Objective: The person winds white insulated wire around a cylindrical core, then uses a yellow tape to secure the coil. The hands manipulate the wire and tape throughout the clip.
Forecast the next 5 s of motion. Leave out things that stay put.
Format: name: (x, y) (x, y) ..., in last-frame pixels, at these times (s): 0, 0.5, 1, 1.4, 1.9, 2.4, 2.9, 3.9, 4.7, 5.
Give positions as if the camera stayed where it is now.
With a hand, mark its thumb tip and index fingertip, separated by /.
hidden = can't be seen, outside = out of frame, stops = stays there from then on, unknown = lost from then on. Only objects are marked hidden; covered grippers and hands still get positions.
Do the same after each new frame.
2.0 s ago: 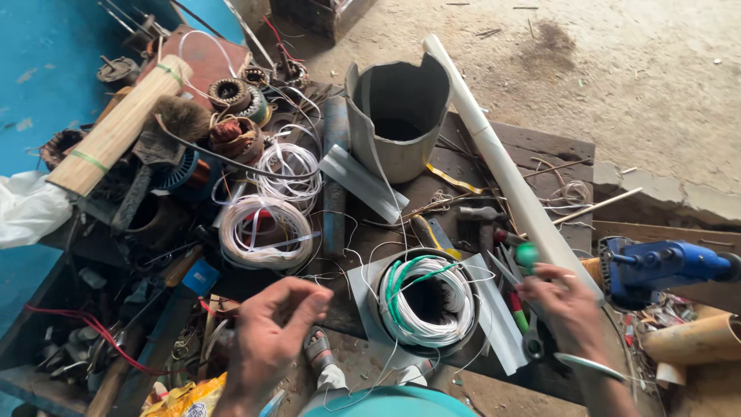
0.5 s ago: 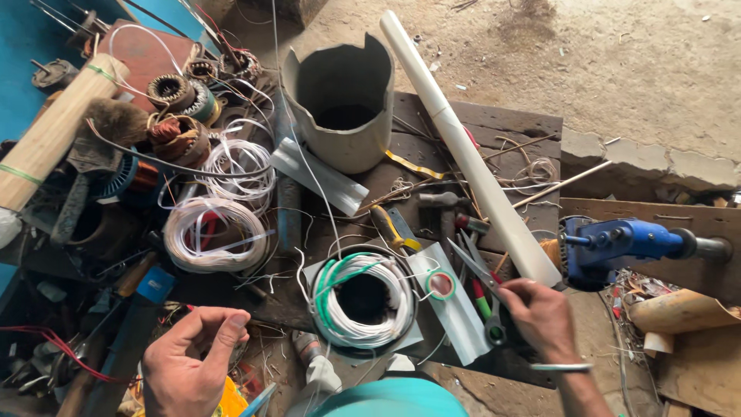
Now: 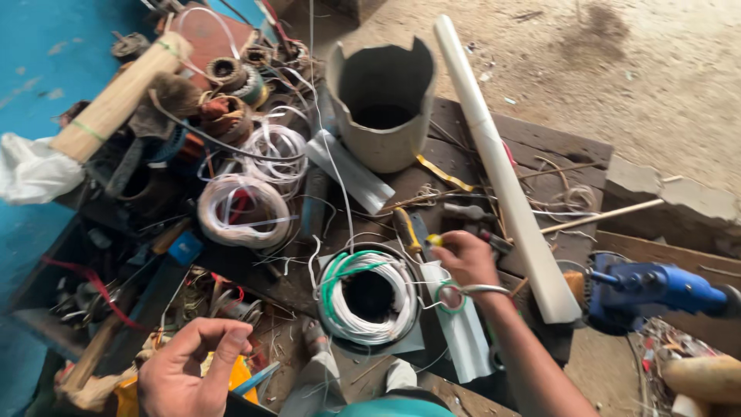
yellow and black tape roll: (434, 241) (449, 291) (375, 311) (374, 313) (360, 319) (398, 291) (355, 331) (314, 359) (303, 386) (323, 376)
left hand: (241, 329)/(243, 327) (374, 335)/(377, 294) (333, 344)/(335, 319) (321, 344)/(312, 321) (319, 347)/(312, 333) (326, 355)/(322, 336) (317, 321)/(306, 283) (282, 315)/(296, 318) (248, 281)/(278, 299) (227, 279)/(281, 319)
right hand: (433, 248)/(437, 238) (471, 304)/(446, 288) (385, 339)/(390, 282) (376, 340)/(378, 285) (375, 338)/(360, 295) (407, 294)/(400, 264) (345, 337)/(357, 323) (326, 373)/(324, 328) outside/(285, 401) (326, 390)/(317, 385)

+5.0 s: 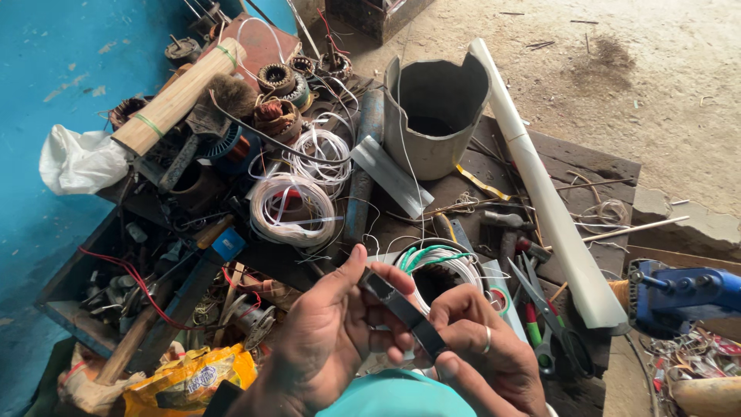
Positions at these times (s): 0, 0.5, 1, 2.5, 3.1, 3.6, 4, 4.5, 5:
yellow and black tape roll: (434, 347) (423, 346) (438, 353) (447, 360) (436, 359) (438, 365) (445, 357) (446, 354) (450, 348)
left hand: (353, 247)/(401, 288) (389, 286)/(405, 299) (388, 284)/(364, 246) (433, 355)/(418, 336) (413, 344)/(399, 343) (426, 359)/(401, 347) (418, 359)/(409, 341) (410, 337)/(406, 346) (427, 343)/(415, 336)
right hand: (442, 360)/(425, 357) (439, 348)/(446, 321) (441, 338)/(432, 341) (461, 366)/(450, 353) (448, 365)/(438, 359) (458, 368)/(446, 363) (464, 356)/(453, 352) (464, 365)/(451, 360) (471, 346)/(454, 353)

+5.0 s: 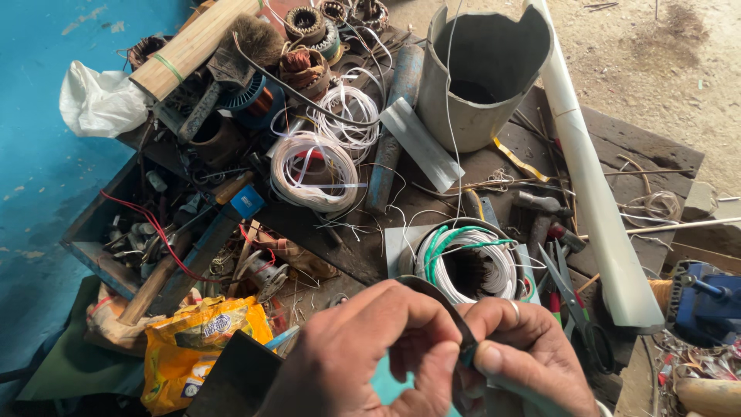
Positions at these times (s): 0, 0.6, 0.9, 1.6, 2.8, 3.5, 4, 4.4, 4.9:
yellow and black tape roll: (469, 353) (474, 375) (473, 383) (463, 415) (469, 398) (463, 388) (449, 391) outside (458, 415)
left hand: (447, 352)/(434, 341) (467, 373)/(449, 355) (488, 395)/(453, 370) (445, 398)/(439, 384) (454, 394)/(442, 376) (430, 388)/(424, 378) (412, 391)/(406, 383) (427, 414)/(412, 392) (410, 379)/(401, 374)
right hand: (489, 350)/(470, 354) (489, 369)/(477, 361) (485, 381)/(481, 371) (486, 415)/(477, 411) (481, 391)/(477, 377) (473, 382)/(470, 377) (456, 391)/(454, 385) (467, 415)/(464, 410) (475, 403)/(466, 402)

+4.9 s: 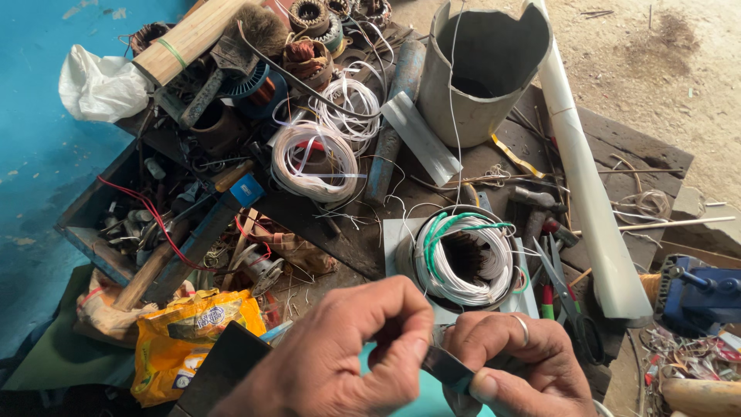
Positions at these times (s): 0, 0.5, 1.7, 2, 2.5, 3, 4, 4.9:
yellow and black tape roll: (463, 389) (467, 376) (494, 348) (509, 352) (535, 347) (534, 345) (535, 355) (526, 354)
small clear tape piece: (438, 338) (399, 312) (318, 237) (335, 224) hidden hidden hidden hidden
left hand: (419, 352)/(409, 349) (377, 300)/(376, 315) (303, 225)/(311, 248) (324, 227)/(330, 239) (401, 259)/(398, 255) (362, 256)/(373, 249) (391, 286)/(401, 272) (384, 273)/(370, 266)
right hand: (479, 379)/(469, 379) (484, 364)/(473, 362) (499, 332)/(491, 330) (515, 334)/(505, 332) (545, 335)/(530, 325) (543, 331)/(526, 326) (549, 346)/(530, 335) (537, 343)/(519, 333)

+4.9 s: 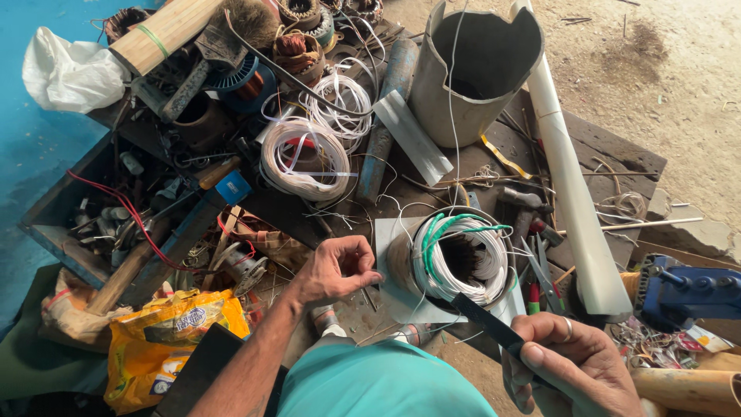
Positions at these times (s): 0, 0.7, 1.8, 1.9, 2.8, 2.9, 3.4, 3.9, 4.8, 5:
left hand: (377, 280)/(363, 272) (366, 273)/(370, 262) (377, 264)/(382, 229) (388, 274)/(395, 236) (371, 264)/(381, 257) (373, 265)/(378, 260) (373, 268)/(365, 266) (353, 257)/(368, 251) (354, 255)/(356, 249) (345, 260)/(336, 266)

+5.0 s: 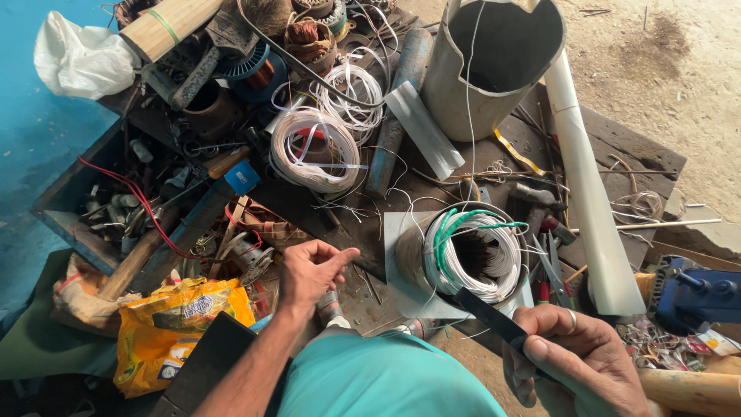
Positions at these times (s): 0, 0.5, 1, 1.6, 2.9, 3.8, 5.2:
yellow and black tape roll: (524, 357) (524, 360) (542, 384) (565, 400) (541, 387) (514, 368) (481, 399)
left hand: (351, 255)/(342, 261) (341, 249)/(328, 255) (481, 332)/(472, 292) (471, 322)/(477, 301) (471, 293)/(481, 276) (455, 276)/(457, 264) (478, 295)/(473, 306)
right hand: (538, 345)/(519, 335) (531, 347)/(512, 339) (548, 353)/(515, 342) (601, 352)/(495, 351) (534, 355)/(501, 351) (533, 369)/(506, 351) (494, 354)/(474, 336)

